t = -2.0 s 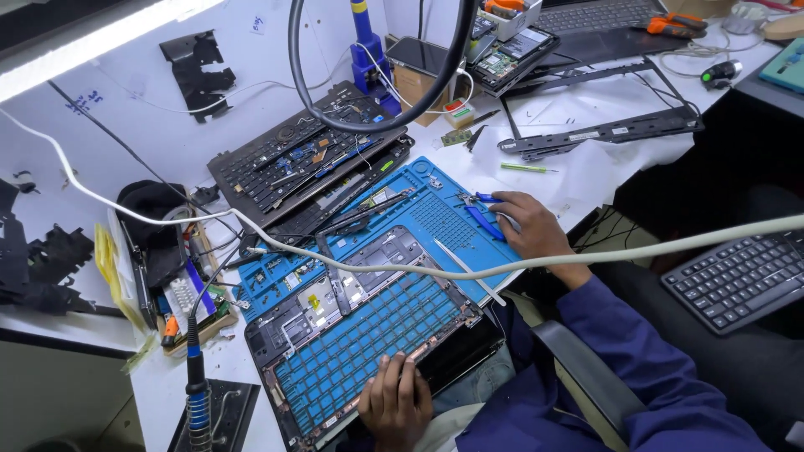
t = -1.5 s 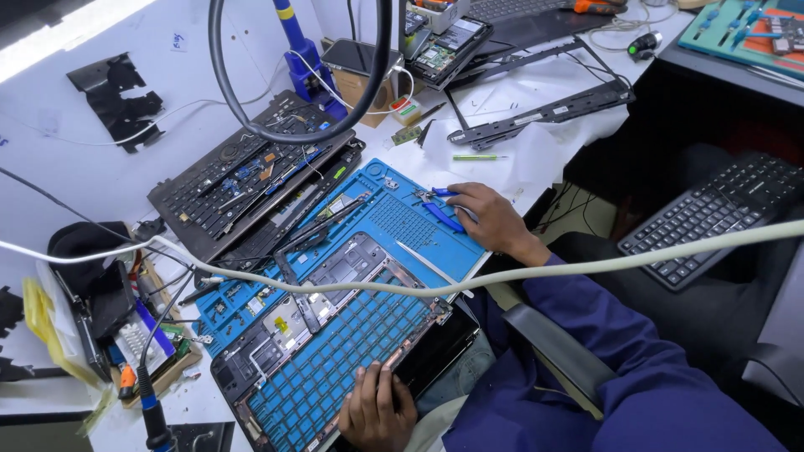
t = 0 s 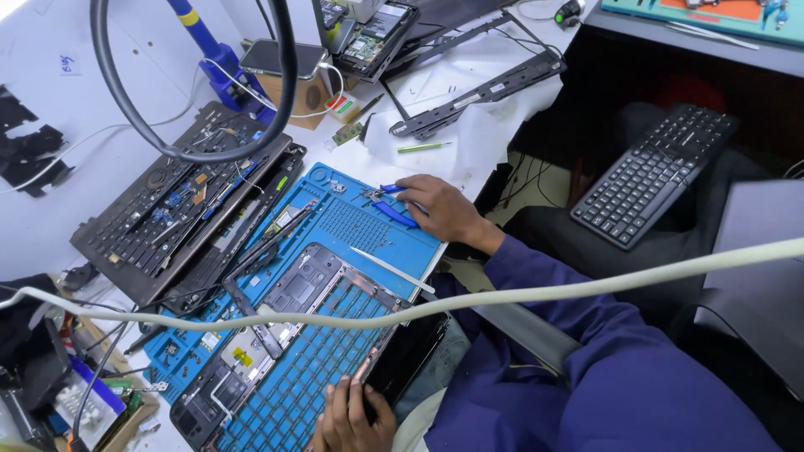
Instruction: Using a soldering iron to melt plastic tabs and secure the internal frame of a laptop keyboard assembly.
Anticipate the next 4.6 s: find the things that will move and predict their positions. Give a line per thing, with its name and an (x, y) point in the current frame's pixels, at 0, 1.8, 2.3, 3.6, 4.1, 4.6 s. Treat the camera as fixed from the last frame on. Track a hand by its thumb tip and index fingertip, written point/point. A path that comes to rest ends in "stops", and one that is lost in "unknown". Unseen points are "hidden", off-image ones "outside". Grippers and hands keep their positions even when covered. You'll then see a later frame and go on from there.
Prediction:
left hand: (366, 388)/(355, 383) (370, 404)/(365, 376) (357, 362)/(354, 356) (361, 371)/(361, 357) (362, 368)/(361, 356) (361, 363)/(359, 359)
right hand: (406, 205)/(398, 201) (399, 192)/(391, 190) (401, 188)/(391, 181) stops

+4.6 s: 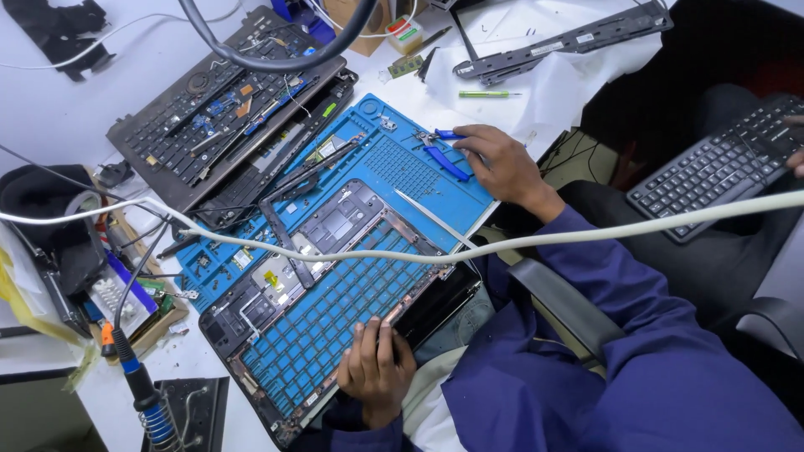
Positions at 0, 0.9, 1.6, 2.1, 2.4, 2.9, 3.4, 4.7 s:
blue and black soldering iron: (138, 382) (138, 382) (138, 382) (138, 382) (138, 382) (138, 382) (138, 382) (280, 265)
right hand: (465, 153)/(454, 146) (468, 153)/(456, 146) (449, 335)/(424, 325) (454, 362)/(444, 358) (456, 354)/(435, 351) (446, 349)/(411, 335) (317, 404)/(294, 399) (286, 265)/(290, 252)

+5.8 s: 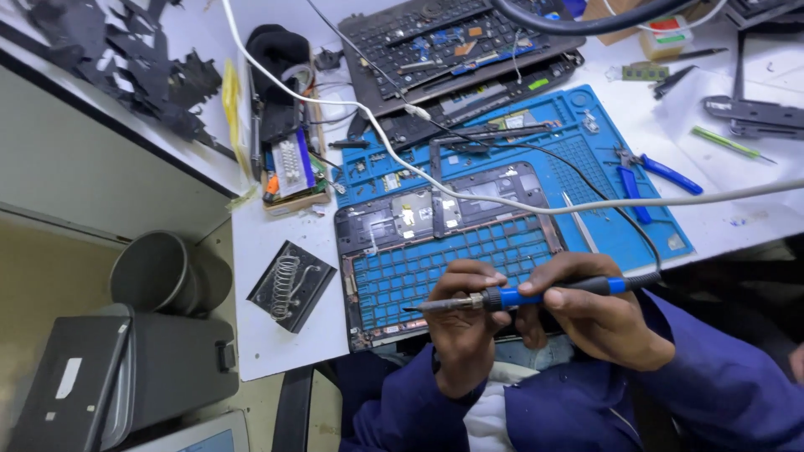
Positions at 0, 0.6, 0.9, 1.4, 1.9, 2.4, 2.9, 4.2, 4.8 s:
blue and black soldering iron: (528, 294) (629, 226) (668, 213) (644, 215) (636, 229) (653, 220) (646, 221) (671, 238) (645, 241)
L-shaped black plastic bezel strip: (436, 169) (436, 169) (436, 169) (436, 169) (436, 169) (436, 169) (432, 169) (535, 174) (529, 188)
left hand: (501, 318)/(487, 291) (534, 318)/(524, 312) (524, 312)/(518, 305) (507, 293)/(511, 299) (505, 295)/(510, 299) (515, 312)/(509, 298) (432, 235)/(443, 208) (559, 250)/(540, 208) (552, 252)/(526, 200)
right hand: (548, 298)/(524, 290) (616, 242)/(618, 223) (665, 194)/(661, 208) (645, 200)/(640, 207) (633, 215)/(630, 222) (662, 199)/(647, 213) (656, 201)/(644, 211) (673, 225)/(662, 230) (654, 230)/(644, 233)

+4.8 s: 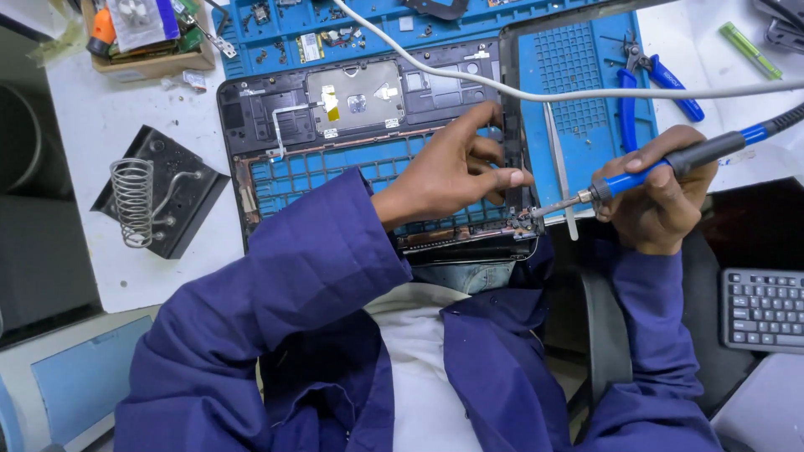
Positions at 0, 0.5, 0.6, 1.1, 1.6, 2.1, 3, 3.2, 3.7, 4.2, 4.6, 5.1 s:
blue and black soldering iron: (637, 178) (654, 167) (659, 150) (668, 120) (667, 164) (658, 177) (644, 175) (642, 175) stops
L-shaped black plastic bezel strip: (510, 82) (487, 76) (470, 72) (449, 59) (465, 60) (501, 72) (507, 53) (507, 53) (509, 54) (510, 61) stops
left hand: (523, 180)/(503, 99) (511, 149)/(504, 125) (503, 134)/(498, 107) (485, 142)/(492, 111) (497, 123)/(505, 94) (529, 148)/(532, 106) (525, 145)/(529, 81) (526, 144)/(530, 90) (525, 146)/(524, 75) (525, 145)/(526, 81) (524, 148)/(524, 81) (522, 148)/(520, 73)
right hand: (657, 168)/(639, 167) (666, 157)/(657, 155) (677, 135)/(667, 141) (689, 110)/(671, 111) (678, 154)/(663, 153) (666, 180)/(651, 169) (645, 181)/(635, 169) stops

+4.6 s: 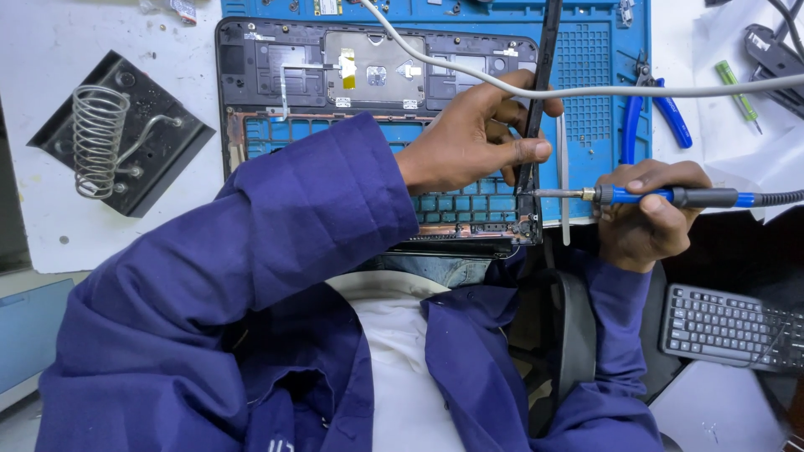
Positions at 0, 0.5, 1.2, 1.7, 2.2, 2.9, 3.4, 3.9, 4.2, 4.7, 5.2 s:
right hand: (645, 199)/(639, 189) (644, 200)/(638, 187) (641, 200)/(637, 187) (639, 201)/(636, 188) (640, 201)/(635, 188) (654, 196)/(645, 187) (652, 198)/(645, 187) (648, 198)/(642, 188) (649, 199)/(643, 188) (650, 199)/(644, 188) (663, 189)/(653, 183)

